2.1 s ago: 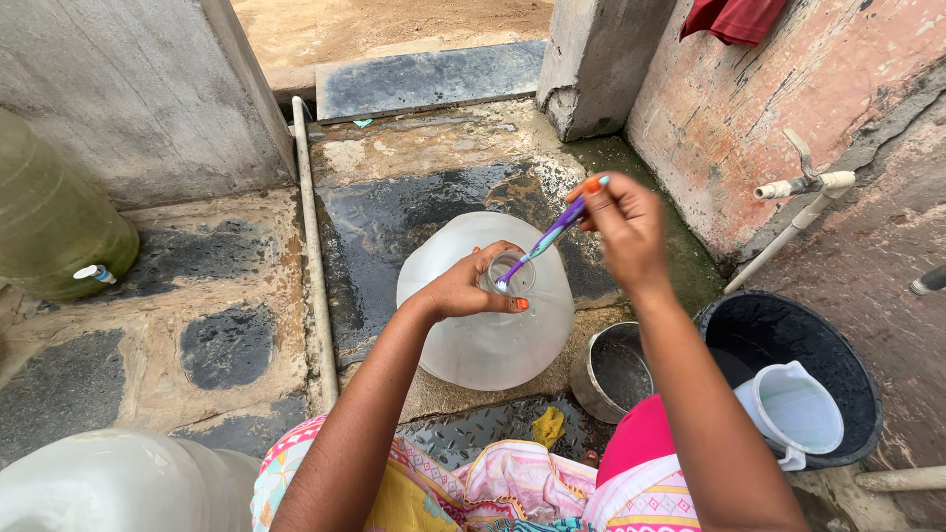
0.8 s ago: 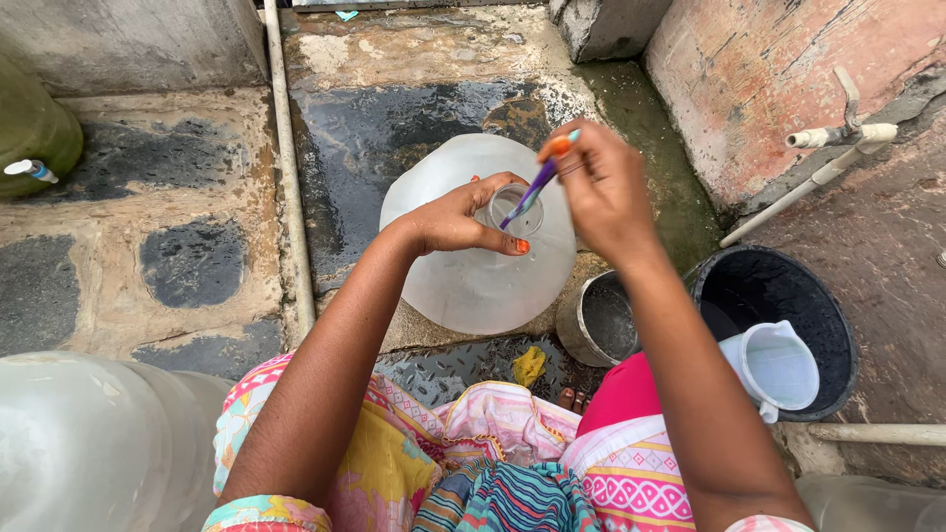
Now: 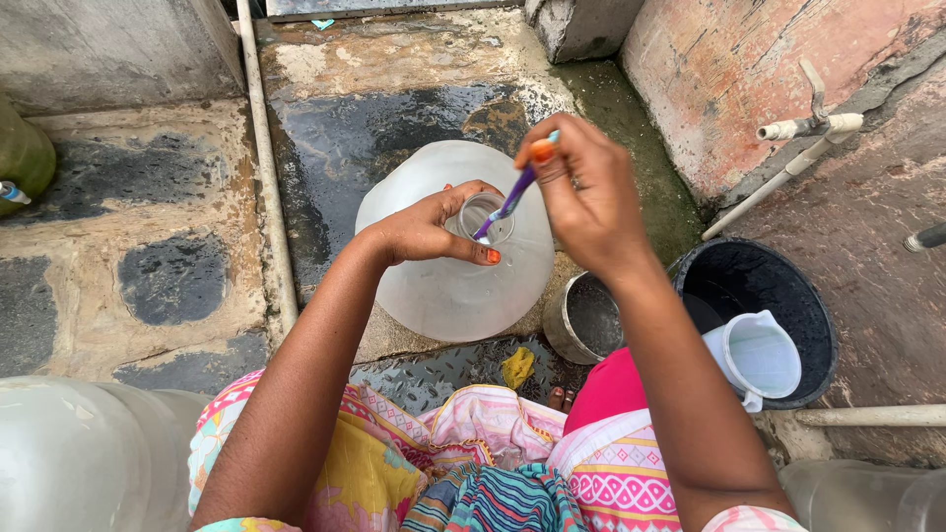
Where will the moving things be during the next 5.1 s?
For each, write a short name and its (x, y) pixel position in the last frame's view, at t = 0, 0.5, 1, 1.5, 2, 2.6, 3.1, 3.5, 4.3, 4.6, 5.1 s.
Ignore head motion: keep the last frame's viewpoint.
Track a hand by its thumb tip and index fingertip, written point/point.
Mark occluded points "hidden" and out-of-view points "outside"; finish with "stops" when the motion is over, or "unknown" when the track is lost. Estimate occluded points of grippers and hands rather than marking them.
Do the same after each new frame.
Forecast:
purple and teal toothbrush: (516, 192) (504, 203) (506, 204) (481, 222) (480, 228) (479, 236) (493, 213) (543, 204) (487, 233) (544, 240) (506, 224)
left hand: (490, 266)/(503, 204) (491, 269)/(503, 201) (495, 269)/(509, 199) (482, 270)/(490, 195) (584, 468)/(722, 433) (490, 278)/(493, 204) (492, 275)/(508, 203) (483, 278)/(507, 209) (482, 280)/(503, 213) (479, 279)/(506, 220) (477, 279)/(500, 205)
right hand: (533, 143)/(528, 165) (510, 159)/(512, 175) (510, 164)/(511, 176) (480, 195)/(488, 193) (466, 229)/(466, 217) (481, 208)/(484, 207) (501, 174)/(500, 183) (567, 166)/(561, 183) (482, 209)/(489, 205) (520, 200)/(531, 205) (518, 201)/(516, 200)

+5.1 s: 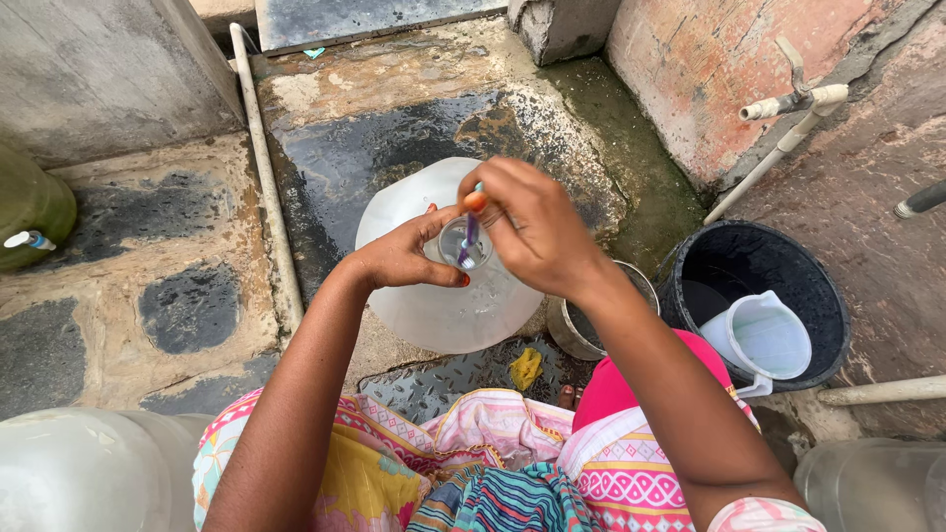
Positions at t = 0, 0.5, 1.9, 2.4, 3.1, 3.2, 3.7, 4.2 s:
purple and teal toothbrush: (470, 232) (476, 246) (482, 248) (468, 230) (470, 231) (494, 224) (487, 222) (484, 221)
left hand: (462, 286)/(480, 212) (471, 295)/(495, 227) (467, 300)/(494, 241) (493, 273)/(481, 200) (463, 284)/(480, 209) (459, 285)/(478, 222) stops
right hand: (478, 209)/(479, 207) (477, 226)/(480, 217) (487, 231)/(495, 230) (474, 199)/(476, 200) (478, 196)/(477, 201) (511, 191)/(506, 201) (504, 194)/(502, 204) (504, 183)/(499, 199)

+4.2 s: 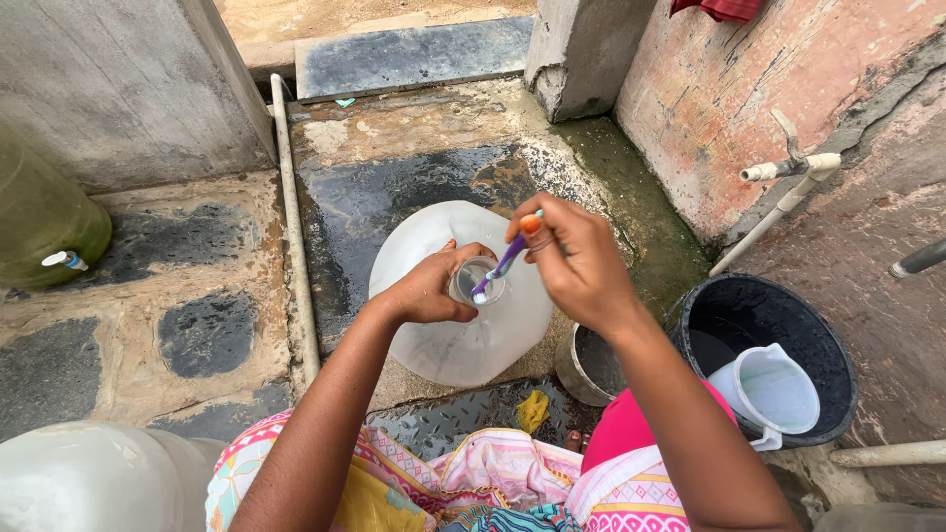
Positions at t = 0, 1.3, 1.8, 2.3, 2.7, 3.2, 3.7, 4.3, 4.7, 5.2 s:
purple and teal toothbrush: (507, 259) (494, 266) (503, 261) (517, 256) (480, 277) (479, 279) (480, 279) (483, 251) (493, 263) (470, 261)
left hand: (472, 318)/(495, 266) (474, 319)/(498, 261) (475, 319)/(498, 265) (473, 317)/(497, 265) (472, 317)/(499, 253) (473, 317)/(500, 247) (474, 312)/(496, 246) (496, 312)/(493, 258) (499, 314)/(502, 250) (490, 318)/(502, 261)
right hand: (526, 226)/(521, 240) (505, 237)/(505, 243) (516, 227)/(512, 239) (538, 216)/(531, 230) (485, 243)/(488, 249) (482, 244)/(487, 250) (482, 253)/(487, 251) (502, 232)/(504, 237) (505, 225)/(503, 241) (477, 250)/(479, 241)

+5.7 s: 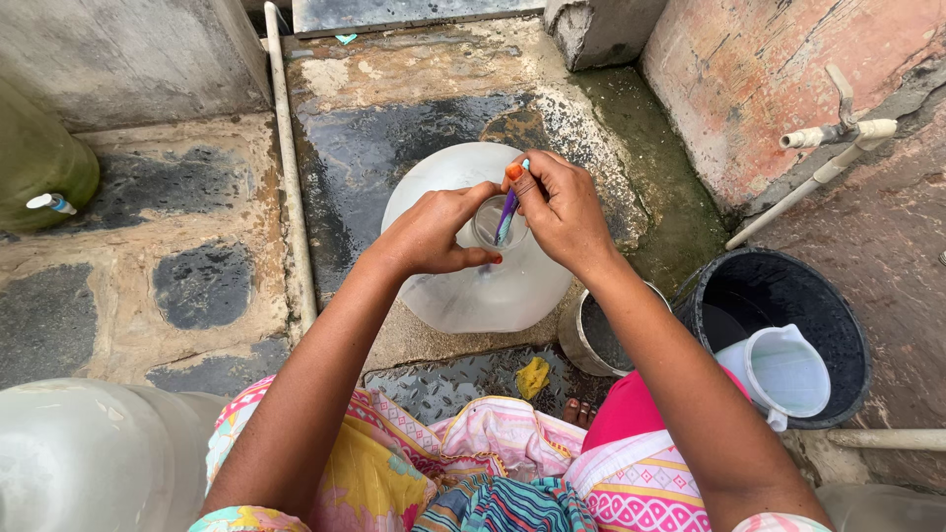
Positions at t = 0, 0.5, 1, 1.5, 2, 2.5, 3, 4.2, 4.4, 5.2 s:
purple and teal toothbrush: (507, 214) (543, 205) (516, 217) (524, 218) (523, 223) (520, 229) (520, 234) (520, 227) (515, 202) (522, 233)
left hand: (495, 262)/(501, 192) (493, 261)/(505, 192) (487, 260)/(502, 195) (488, 271)/(512, 206) (492, 275)/(515, 212) (493, 279)/(512, 211) (494, 279)/(514, 217) (501, 280)/(518, 212) (504, 264)/(511, 195) (540, 262)/(510, 197)
right hand: (515, 175)/(514, 185) (573, 169)/(562, 184) (529, 198)/(529, 199) (540, 189)/(538, 195) (527, 185)/(528, 198) (527, 194)/(523, 199) (522, 208)/(519, 208) (536, 177)/(532, 199) (554, 169)/(532, 178) (520, 197)/(522, 210)

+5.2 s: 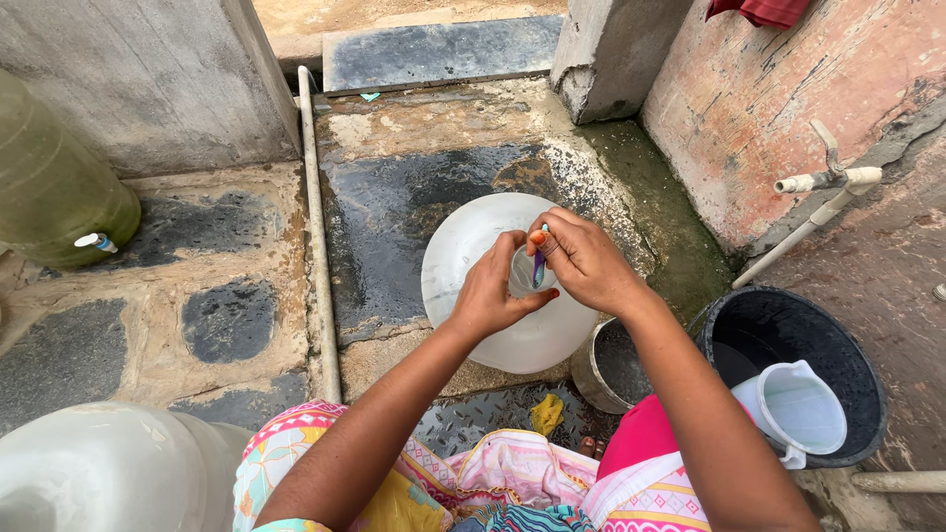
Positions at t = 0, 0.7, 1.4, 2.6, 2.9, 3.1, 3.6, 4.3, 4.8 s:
purple and teal toothbrush: (538, 266) (526, 238) (520, 263) (534, 264) (541, 256) (561, 258) (540, 270) (543, 268) (557, 276)
large translucent plastic water jug: (508, 284) (476, 278) (489, 289) (498, 288) stops
left hand: (554, 294)/(526, 235) (514, 279)/(507, 220) (502, 303)/(531, 254) (497, 301)/(543, 250) (491, 303)/(538, 260) (489, 300)/(531, 264) (494, 300)/(529, 265) (493, 303)/(532, 266) (496, 309)/(534, 276)
right hand: (536, 233)/(538, 245) (564, 217)/(550, 225) (523, 269)/(523, 261) (542, 214)/(539, 238) (552, 202)/(545, 231) (595, 229)/(582, 246) (556, 245)/(552, 255) (550, 242)/(552, 249) (564, 257)/(565, 261)

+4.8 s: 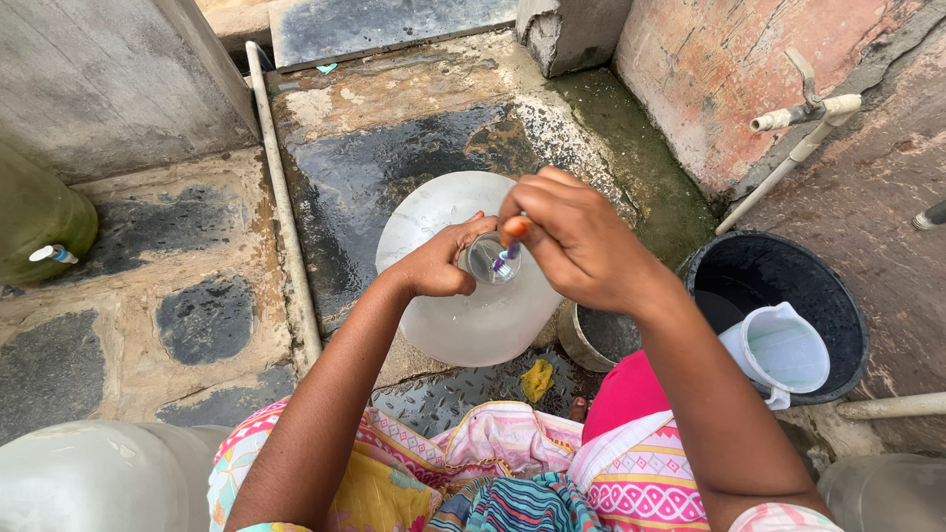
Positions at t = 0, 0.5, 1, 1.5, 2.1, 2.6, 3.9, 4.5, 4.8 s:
purple and teal toothbrush: (511, 251) (521, 247) (490, 235) (487, 236) (530, 226) (507, 239) (527, 241) (500, 244) (499, 233)
left hand: (466, 288)/(502, 250) (467, 289)/(507, 249) (511, 261)/(486, 203) (460, 277)/(495, 191) (466, 289)/(506, 233) (467, 291)/(506, 235) (468, 294)/(506, 240) (480, 295)/(520, 214) (474, 296)/(514, 226)
right hand: (516, 230)/(518, 234) (527, 225)/(532, 236) (492, 211)/(495, 215) (490, 195)/(485, 204) (559, 193)/(550, 204) (521, 210)/(514, 214) (555, 218)/(549, 227) (502, 216)/(499, 216) (519, 198)/(509, 211)

